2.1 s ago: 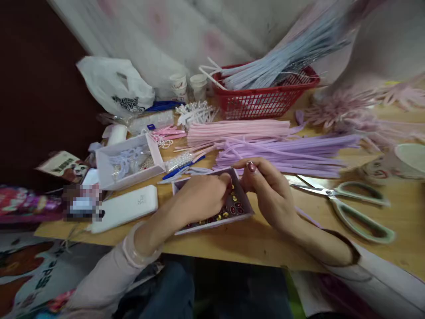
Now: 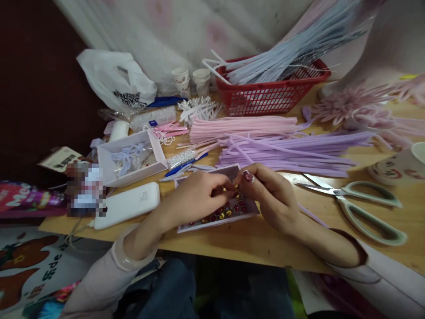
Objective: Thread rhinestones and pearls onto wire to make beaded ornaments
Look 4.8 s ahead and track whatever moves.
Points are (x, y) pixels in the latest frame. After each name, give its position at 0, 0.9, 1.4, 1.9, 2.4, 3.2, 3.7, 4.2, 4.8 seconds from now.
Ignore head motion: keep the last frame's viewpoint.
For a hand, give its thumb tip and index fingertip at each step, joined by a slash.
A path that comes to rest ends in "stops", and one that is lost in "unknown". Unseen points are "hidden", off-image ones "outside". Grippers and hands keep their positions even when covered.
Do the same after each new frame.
left hand: (230, 191)/(229, 199) (232, 195)/(236, 193) (229, 186)/(229, 190) (228, 165)/(217, 190) (229, 175)/(223, 186) (231, 192)/(230, 198) (233, 185)/(231, 189) (223, 169)/(219, 194) (226, 165)/(219, 186)
right hand: (244, 176)/(237, 187) (241, 178)/(234, 190) (241, 179)/(238, 192) (234, 193)/(229, 202) (244, 176)/(239, 190) (248, 175)/(239, 186) (245, 176)/(242, 193) (234, 191)/(231, 203) (236, 195)/(232, 205)

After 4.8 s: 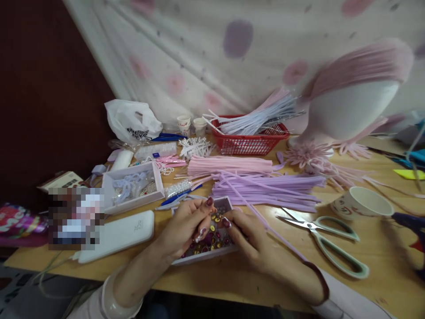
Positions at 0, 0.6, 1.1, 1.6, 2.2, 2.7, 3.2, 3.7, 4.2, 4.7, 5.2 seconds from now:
left hand: (218, 198)/(212, 215) (224, 201)/(218, 216) (224, 202)/(216, 218) (225, 204)/(216, 214) (231, 211)/(222, 212) (212, 196)/(212, 204) (216, 224)/(212, 235) (208, 220)/(209, 228) (218, 224)/(218, 233) (218, 206)/(210, 223) (221, 207)/(212, 225)
right hand: (226, 224)/(222, 234) (222, 224)/(222, 238) (222, 223)/(221, 236) (217, 226)/(216, 231) (216, 226)/(226, 235) (227, 215)/(232, 230) (229, 214)/(230, 229) (230, 213)/(229, 229) (237, 209)/(238, 230) (225, 216)/(226, 233) (222, 224)/(221, 237)

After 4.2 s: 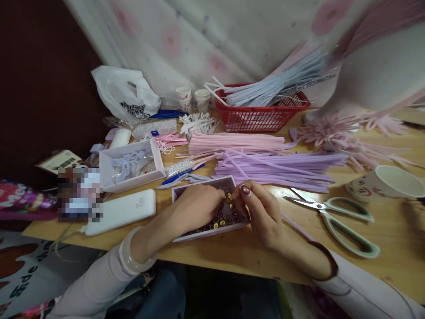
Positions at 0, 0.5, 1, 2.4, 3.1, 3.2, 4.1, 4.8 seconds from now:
left hand: (221, 203)/(221, 212) (221, 185)/(212, 203) (225, 186)/(214, 204) (223, 196)/(223, 203) (227, 200)/(228, 205) (228, 201)/(228, 205) (228, 201)/(227, 207) (223, 202)/(221, 211)
right hand: (242, 188)/(243, 210) (229, 196)/(230, 212) (225, 204)/(224, 217) (249, 175)/(240, 191) (249, 175)/(240, 192) (248, 175)/(240, 192) (246, 176)/(240, 192) (244, 177)/(238, 192)

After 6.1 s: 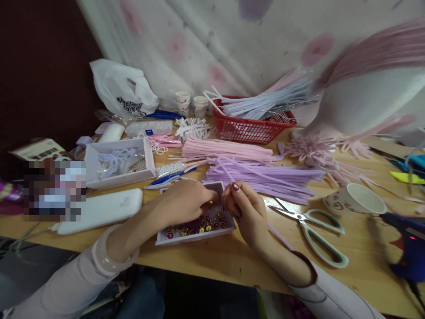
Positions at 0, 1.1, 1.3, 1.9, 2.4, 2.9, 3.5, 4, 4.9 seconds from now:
left hand: (207, 202)/(210, 209) (213, 207)/(210, 214) (214, 207)/(211, 214) (208, 183)/(201, 201) (215, 191)/(205, 207) (215, 192)/(205, 208) (220, 187)/(208, 202) (205, 201)/(210, 204) (213, 193)/(211, 197)
right hand: (233, 183)/(225, 199) (232, 185)/(226, 202) (232, 186)/(226, 203) (217, 205)/(214, 219) (214, 207)/(215, 223) (214, 207)/(217, 223) (214, 203)/(217, 218) (232, 184)/(223, 190) (237, 183)/(228, 196)

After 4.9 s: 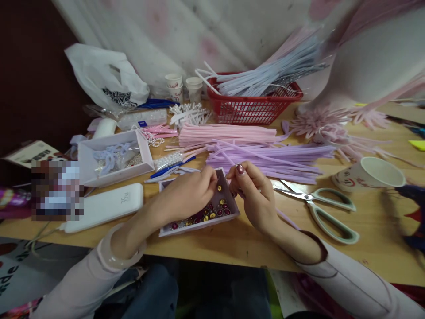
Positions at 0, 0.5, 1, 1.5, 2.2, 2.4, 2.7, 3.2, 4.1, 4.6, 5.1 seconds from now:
thin wire strung with small pearls: hidden hidden hidden hidden hidden hidden hidden hidden (220, 186) (223, 180) (216, 176)
left hand: (214, 181)/(212, 185) (216, 177)/(204, 196) (220, 184)/(205, 195) (218, 179)/(206, 197) (221, 177)/(214, 195) (219, 183)/(213, 196) (216, 184)/(210, 196) (226, 184)/(217, 191) (222, 185)/(219, 190) (209, 171)/(206, 176) (204, 169)/(203, 172)
right hand: (237, 168)/(229, 182) (216, 196)/(224, 211) (215, 197)/(222, 210) (208, 201)/(220, 208) (207, 201)/(220, 206) (206, 202)/(219, 205) (208, 200)/(221, 208) (214, 194)/(220, 206) (225, 188)/(233, 206) (241, 175)/(235, 181) (231, 172)/(232, 179)

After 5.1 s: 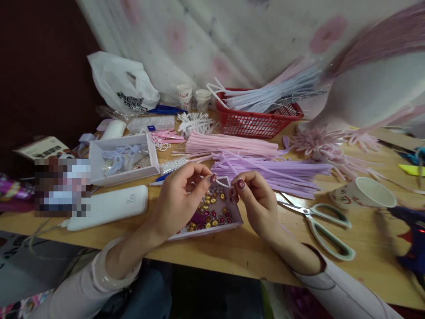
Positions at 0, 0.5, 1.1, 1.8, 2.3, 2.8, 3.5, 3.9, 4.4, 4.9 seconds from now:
thin wire strung with small pearls: (224, 184) (226, 196) (231, 202) (234, 201) (224, 190) (219, 186) (223, 190) (224, 191) (221, 191) (226, 194)
left hand: (213, 177)/(211, 179) (220, 186)/(223, 188) (224, 193)/(230, 196) (226, 194)/(229, 201) (215, 189)/(215, 194) (218, 184)/(214, 178) (217, 190)/(212, 185) (216, 190)/(211, 183) (214, 188)/(190, 178) (224, 190)/(200, 179)
right hand: (238, 182)/(238, 188) (231, 184)/(232, 189) (231, 185)/(234, 184) (234, 184)/(235, 189) (233, 192)/(227, 187) (227, 187)/(224, 195) (229, 185)/(230, 199) (229, 185)/(230, 199) (228, 198)/(223, 192) (230, 192)/(226, 199)

